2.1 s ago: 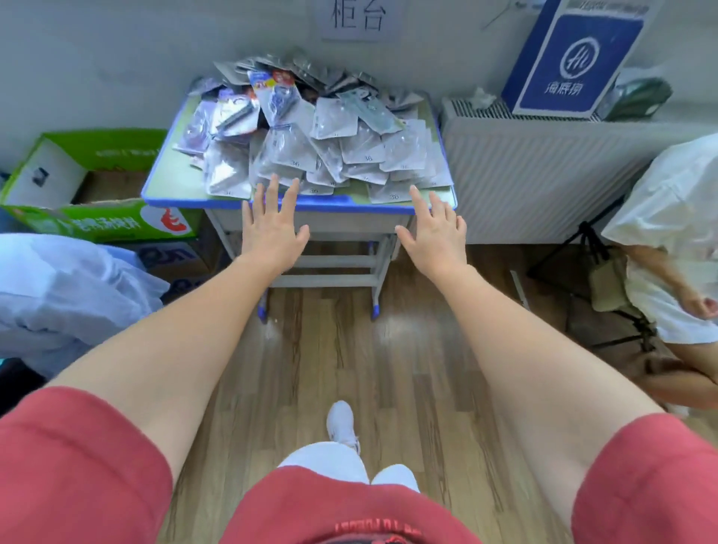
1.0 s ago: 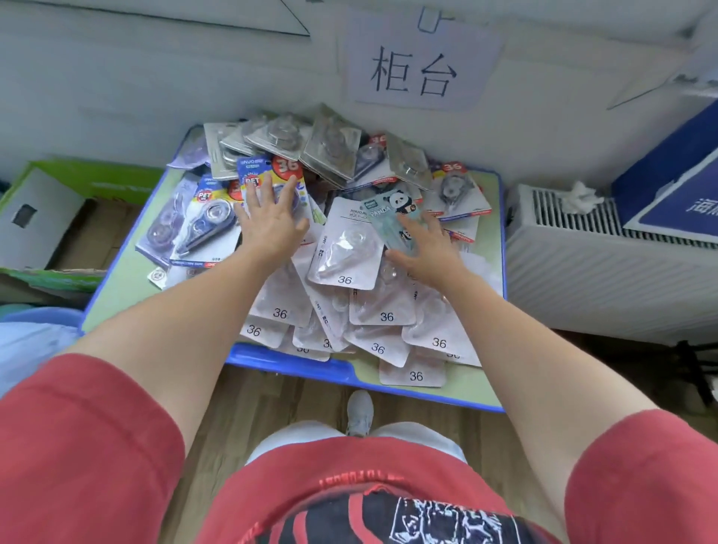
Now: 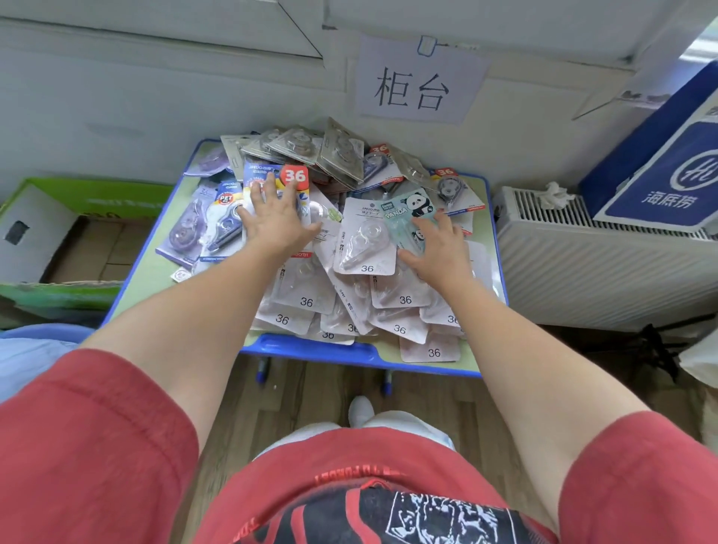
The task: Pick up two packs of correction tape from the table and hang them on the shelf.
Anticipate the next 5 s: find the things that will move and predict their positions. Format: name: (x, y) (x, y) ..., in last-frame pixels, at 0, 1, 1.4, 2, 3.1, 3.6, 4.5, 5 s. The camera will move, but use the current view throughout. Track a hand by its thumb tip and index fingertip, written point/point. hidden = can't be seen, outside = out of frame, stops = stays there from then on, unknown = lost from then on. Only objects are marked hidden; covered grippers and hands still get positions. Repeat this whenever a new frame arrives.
blue and red correction tape pack: (277, 210) outside outside hidden hidden hidden hidden hidden
teal panda correction tape pack: (412, 222) outside outside hidden hidden hidden hidden hidden
left hand: (317, 217)/(289, 180) outside/(319, 503) outside outside unknown
right hand: (402, 247)/(415, 215) outside outside unknown

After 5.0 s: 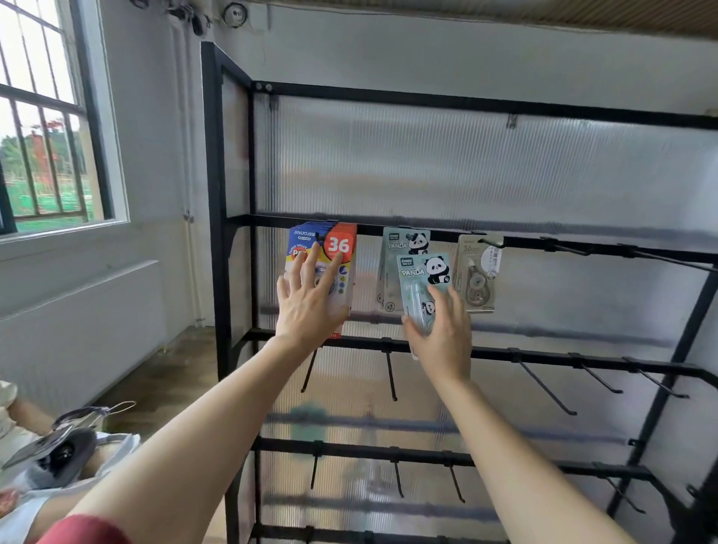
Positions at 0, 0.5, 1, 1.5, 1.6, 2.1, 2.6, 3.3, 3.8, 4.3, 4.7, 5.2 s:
teal panda correction tape pack: (425, 299) (413, 269) (409, 263) (405, 267) (404, 266) (405, 267) (411, 283) hidden hidden hidden hidden hidden
left hand: (351, 297)/(334, 247) (352, 303)/(338, 248) (351, 303)/(339, 253) (352, 296)/(338, 254) (352, 296)/(338, 254) (352, 304)/(337, 251) (353, 444)/(346, 381) outside unknown
right hand: (403, 315)/(427, 286) (397, 288)/(419, 265) (397, 281)/(415, 257) (388, 287)/(408, 262) (384, 284)/(404, 257) (385, 298)/(413, 256) (387, 444)/(406, 389) outside unknown

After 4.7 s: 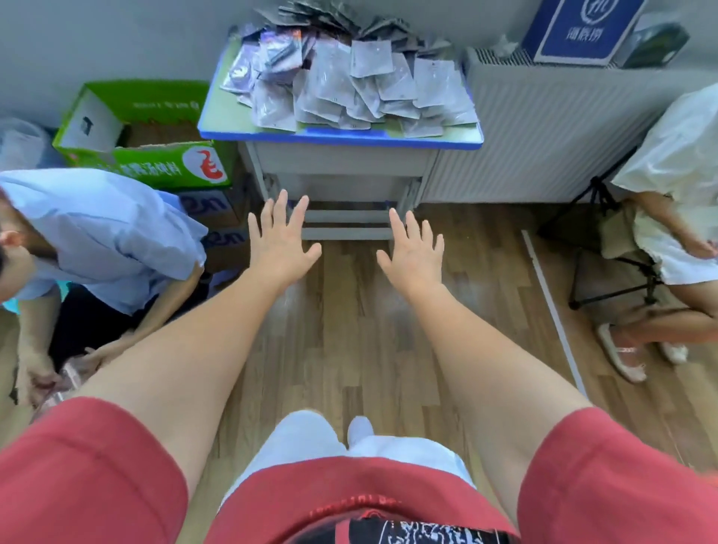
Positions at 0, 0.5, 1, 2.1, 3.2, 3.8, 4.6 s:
blue and red correction tape pack: (279, 52) (279, 52) (279, 52) (272, 61) (340, 195) (438, 339) outside
white correction tape pack: (371, 58) (371, 58) (371, 58) (373, 69) (453, 205) (546, 476) outside
left hand: (315, 238)/(301, 191) (306, 112)/(290, 73) (298, 55)/(282, 27) (291, 60)/(288, 38) (364, 199)/(364, 176) (452, 368)/(473, 344) outside
right hand: (380, 246)/(395, 205) (374, 125)/(389, 90) (355, 63)/(372, 38) (349, 77)/(374, 60) (429, 221)/(454, 194) (505, 465)/(562, 461) outside

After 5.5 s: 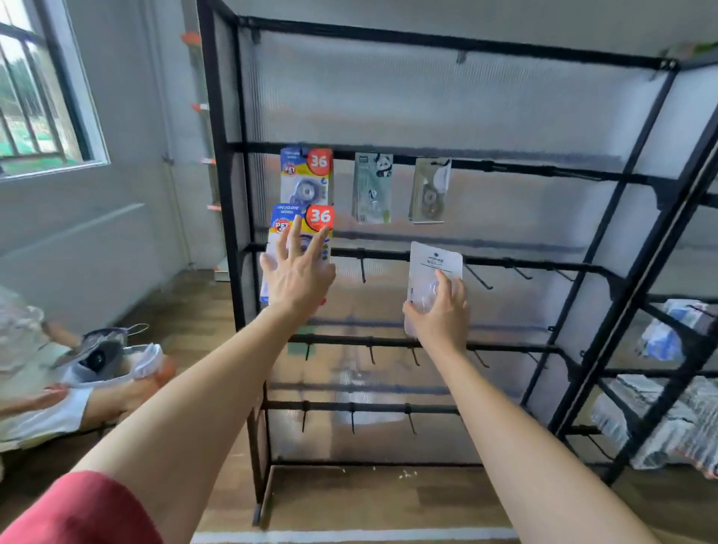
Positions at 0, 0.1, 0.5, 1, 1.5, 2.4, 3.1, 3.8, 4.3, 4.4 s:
blue and red correction tape pack: (297, 255) (298, 237) (302, 191) (297, 185) (304, 184) (311, 201) stops
white correction tape pack: (433, 289) (429, 268) (414, 225) (396, 223) (392, 225) (462, 233) (513, 189) (507, 191) (494, 189) (493, 189)
left hand: (325, 260)/(322, 222) (324, 243)/(320, 206) (329, 203)/(323, 169) (324, 200)/(314, 164) (330, 215)/(319, 165) (398, 231)/(400, 191) (443, 222)/(437, 191) (443, 210)/(440, 176) (444, 196)/(439, 167) (445, 195)/(439, 167)
right hand: (408, 302)/(440, 272) (404, 284)/(432, 255) (394, 243)/(415, 216) (377, 242)/(399, 215) (374, 245)/(396, 218) (444, 253)/(467, 227) (486, 215)/(507, 188) (481, 211)/(499, 189) (469, 206)/(489, 178) (468, 207)/(488, 179)

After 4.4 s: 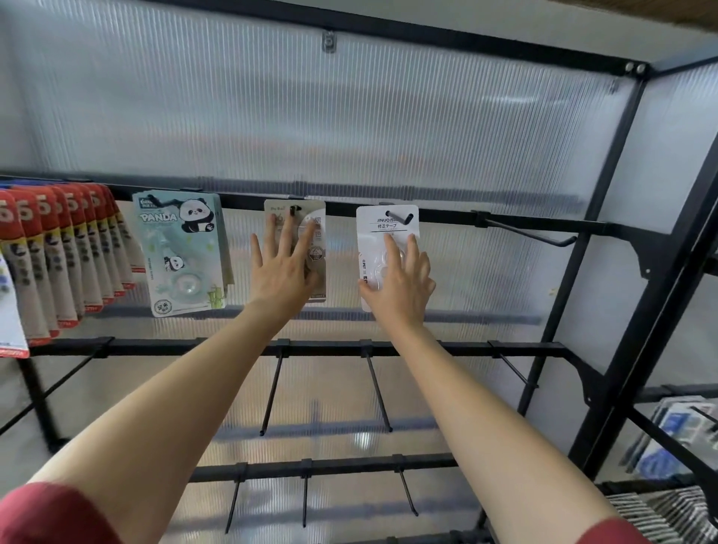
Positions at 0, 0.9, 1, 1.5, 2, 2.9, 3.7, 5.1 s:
left hand: (321, 259)/(309, 214) (283, 404)/(279, 345) (270, 440)/(267, 373) outside unknown
right hand: (362, 277)/(391, 233) (371, 412)/(386, 358) (366, 449)/(384, 387) outside unknown

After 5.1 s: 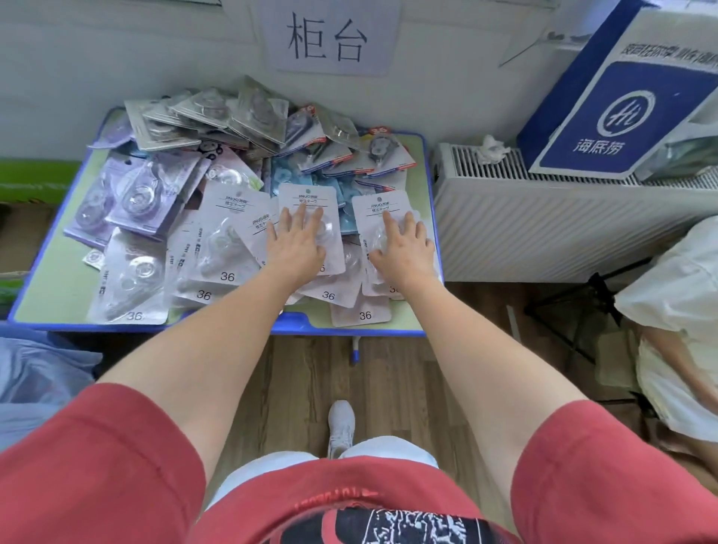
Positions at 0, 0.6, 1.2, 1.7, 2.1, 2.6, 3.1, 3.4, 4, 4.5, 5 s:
white correction tape pack: (311, 228) (305, 227) (273, 279) (214, 454) outside outside outside hidden hidden hidden hidden
white correction tape pack: (385, 238) (386, 237) (375, 308) (329, 503) outside outside hidden hidden hidden hidden hidden
left hand: (316, 242)/(316, 203) (341, 247)/(306, 195) (297, 317)/(278, 246) (237, 500)/(227, 423) outside outside outside unknown
right hand: (377, 245)/(390, 208) (361, 250)/(390, 207) (338, 325)/(380, 282) (281, 523)/(337, 475) outside outside unknown

